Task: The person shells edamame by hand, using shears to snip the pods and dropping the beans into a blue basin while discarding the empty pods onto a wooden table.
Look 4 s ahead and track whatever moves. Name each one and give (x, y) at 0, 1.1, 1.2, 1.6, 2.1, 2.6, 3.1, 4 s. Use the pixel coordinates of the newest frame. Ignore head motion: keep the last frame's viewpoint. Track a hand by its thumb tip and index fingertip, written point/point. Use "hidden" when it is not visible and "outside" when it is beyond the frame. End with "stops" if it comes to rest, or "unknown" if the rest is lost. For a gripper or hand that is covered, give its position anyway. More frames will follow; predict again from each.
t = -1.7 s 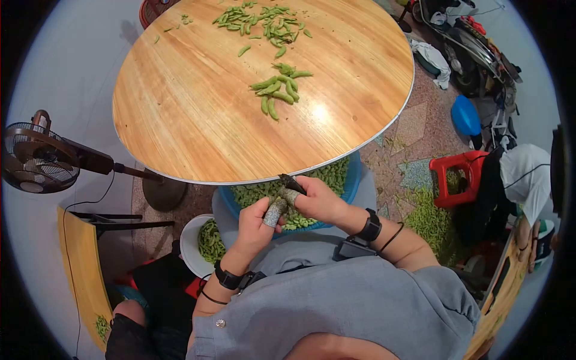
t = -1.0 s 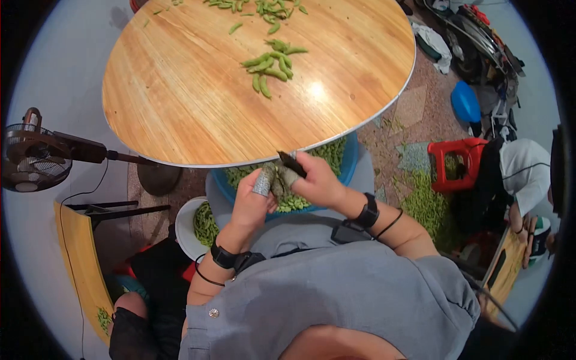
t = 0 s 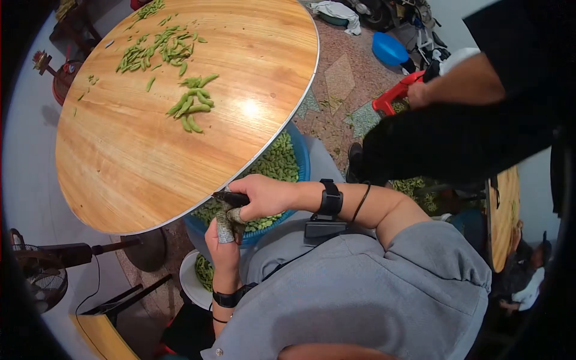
small black shears: (232, 198) (217, 217) (220, 214) (225, 216) (227, 213) (251, 179) (190, 124) (232, 183)
green edamame pod: (229, 214) (216, 228) (215, 225) (215, 228) (220, 231) (199, 248) hidden hidden
green edamame pod: (193, 124) (193, 124) (193, 124) (193, 124) (193, 124) (193, 124) (190, 128) (220, 185)
left hand: (221, 215)/(234, 216) (215, 228)/(226, 233) (213, 227)/(224, 233) (207, 229)/(218, 229) (221, 234)/(228, 235) (195, 251)/(198, 249) (193, 257)/(184, 254) (224, 200)/(228, 194)
right hand: (241, 214)/(231, 204) (224, 231)/(226, 217) (225, 227)/(226, 213) (228, 228)/(228, 218) (229, 230)/(232, 228) (248, 191)/(249, 182) (198, 135)/(200, 124) (246, 194)/(233, 193)

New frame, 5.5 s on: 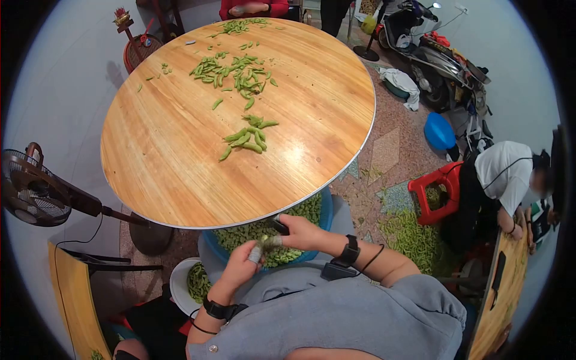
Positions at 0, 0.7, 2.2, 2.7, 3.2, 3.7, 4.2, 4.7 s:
small black shears: (280, 227) (272, 234) (254, 212) (272, 227) (272, 238) stops
green edamame pod: (225, 154) (225, 154) (234, 226) (247, 235) (258, 236) (257, 238) (256, 238) (261, 245)
left hand: (259, 253)/(265, 252) (252, 257)/(256, 258) (237, 244)/(242, 235) (245, 239)/(250, 232) (259, 245)/(262, 240) (254, 245)/(253, 240) (256, 245)/(256, 242) (256, 250)/(262, 253)
right hand: (270, 239)/(272, 229) (277, 241)/(276, 231) (247, 220)/(243, 215) (265, 233)/(260, 230) (279, 246)/(267, 244) (274, 248)/(261, 242) (269, 245)/(258, 241) (268, 241)/(271, 232)

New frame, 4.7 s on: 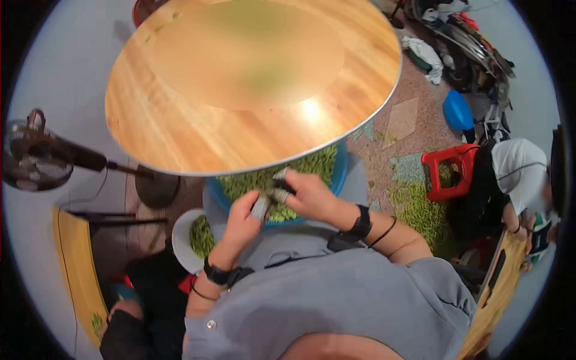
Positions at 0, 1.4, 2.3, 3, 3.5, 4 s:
small black shears: (283, 184) (273, 189) (277, 187) (307, 101) (285, 172) (286, 174)
green edamame pod: (269, 194) (257, 199) (246, 201) hidden hidden hidden
green edamame pod: (276, 83) (276, 83) (276, 83) (285, 108) (263, 165) (270, 170)
left hand: (263, 201)/(269, 204) (253, 197)/(255, 198) (235, 196)/(239, 197) (231, 194)/(231, 181) (261, 182)/(268, 177) (267, 186)/(270, 181)
right hand: (277, 191)/(281, 181) (262, 201)/(261, 194) (276, 191)/(273, 180) (300, 112)/(301, 104) (290, 181)/(273, 168) (293, 189)/(277, 182)

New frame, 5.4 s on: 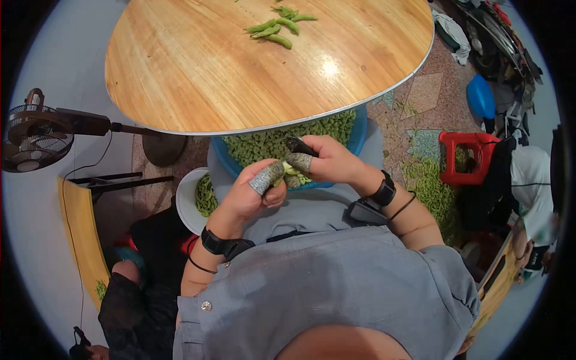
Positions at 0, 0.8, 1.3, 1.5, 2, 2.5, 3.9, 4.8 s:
small black shears: (300, 147) (300, 146) (301, 150) (306, 145) (316, 139) (302, 149) (297, 131) (291, 154)
green edamame pod: (288, 168) (280, 166) (291, 174) (282, 165) (271, 160) (274, 168) hidden hidden
green edamame pod: (280, 40) (280, 40) (280, 40) (280, 40) (280, 40) (280, 40) (271, 143) (272, 144)
left hand: (278, 170)/(285, 174) (276, 163)/(281, 172) (281, 169)/(288, 174) (273, 158)/(280, 163) (261, 158)/(270, 151) (275, 155)/(288, 150) (214, 179)/(213, 165) (268, 159)/(273, 154)
right hand: (292, 163)/(291, 160) (289, 160)/(290, 162) (295, 163)/(297, 165) (295, 157)/(301, 160) (310, 149)/(317, 147) (293, 158)/(298, 150) (293, 148)/(297, 140) (291, 164)/(281, 158)

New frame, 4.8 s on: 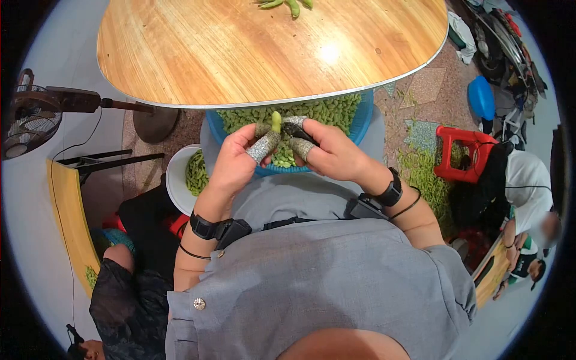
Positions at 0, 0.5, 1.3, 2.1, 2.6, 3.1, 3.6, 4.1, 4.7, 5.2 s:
small black shears: (298, 133) (296, 136) (301, 144) (305, 148) (301, 140) (311, 137) (313, 129) (324, 119) outside (296, 86)
green edamame pod: (276, 121) (278, 134) (278, 137) (288, 174) (292, 165) (297, 161) (295, 146) (298, 135) hidden hidden
green edamame pod: (293, 8) (293, 8) (293, 8) (293, 8) (293, 8) (293, 8) (293, 8) (293, 8) (293, 8) (283, 101)
left hand: (272, 138)/(277, 132) (274, 149)/(269, 142) (271, 143)/(279, 156) (279, 163)/(292, 175) (289, 154)/(297, 163) (295, 154)/(302, 161) (289, 154)/(297, 153) (284, 134)/(289, 130) (185, 168)/(178, 153) (281, 125)/(289, 115)
right hand: (298, 145)/(286, 137) (303, 152)/(279, 137) (305, 152)/(291, 147) (298, 160)/(299, 162) (299, 148)/(299, 155) (308, 150)/(306, 152) (303, 141)/(305, 143) (312, 129)/(313, 133) (295, 4)/outside (283, 97)/(283, 91)

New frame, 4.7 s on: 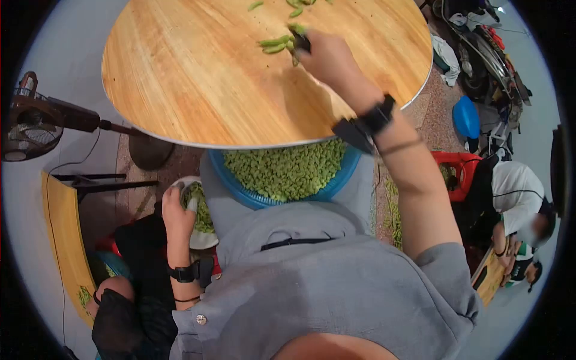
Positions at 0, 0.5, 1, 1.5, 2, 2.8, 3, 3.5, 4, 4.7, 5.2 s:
small black shears: (301, 41) (299, 132) (304, 158) (305, 161) (302, 166) (296, 174) (305, 159) (298, 170) (306, 171) (307, 146) (325, 41)
green edamame pod: (294, 54) (285, 144) (286, 151) (290, 159) (284, 164) (293, 189) (286, 179) (282, 179) (290, 183) (267, 175) hidden
left hand: (190, 200)/(183, 186) (286, 167)/(292, 157) (283, 169)/(289, 156) (281, 171)/(285, 160) (284, 172)/(280, 166) (282, 200)/(290, 201) (279, 195)/(286, 196) (281, 181)/(283, 180) (285, 184)/(289, 180) (255, 172)/(260, 165) (205, 195)/(206, 186)
right hand: (298, 53)/(307, 48) (288, 142)/(287, 136) (311, 174)/(295, 166) (310, 176)/(297, 170) (303, 177)/(287, 167) (299, 187)/(302, 175) (303, 172)/(307, 163) (299, 185)/(303, 178) (300, 186)/(298, 184) (302, 153)/(308, 143) (313, 54)/(321, 49)

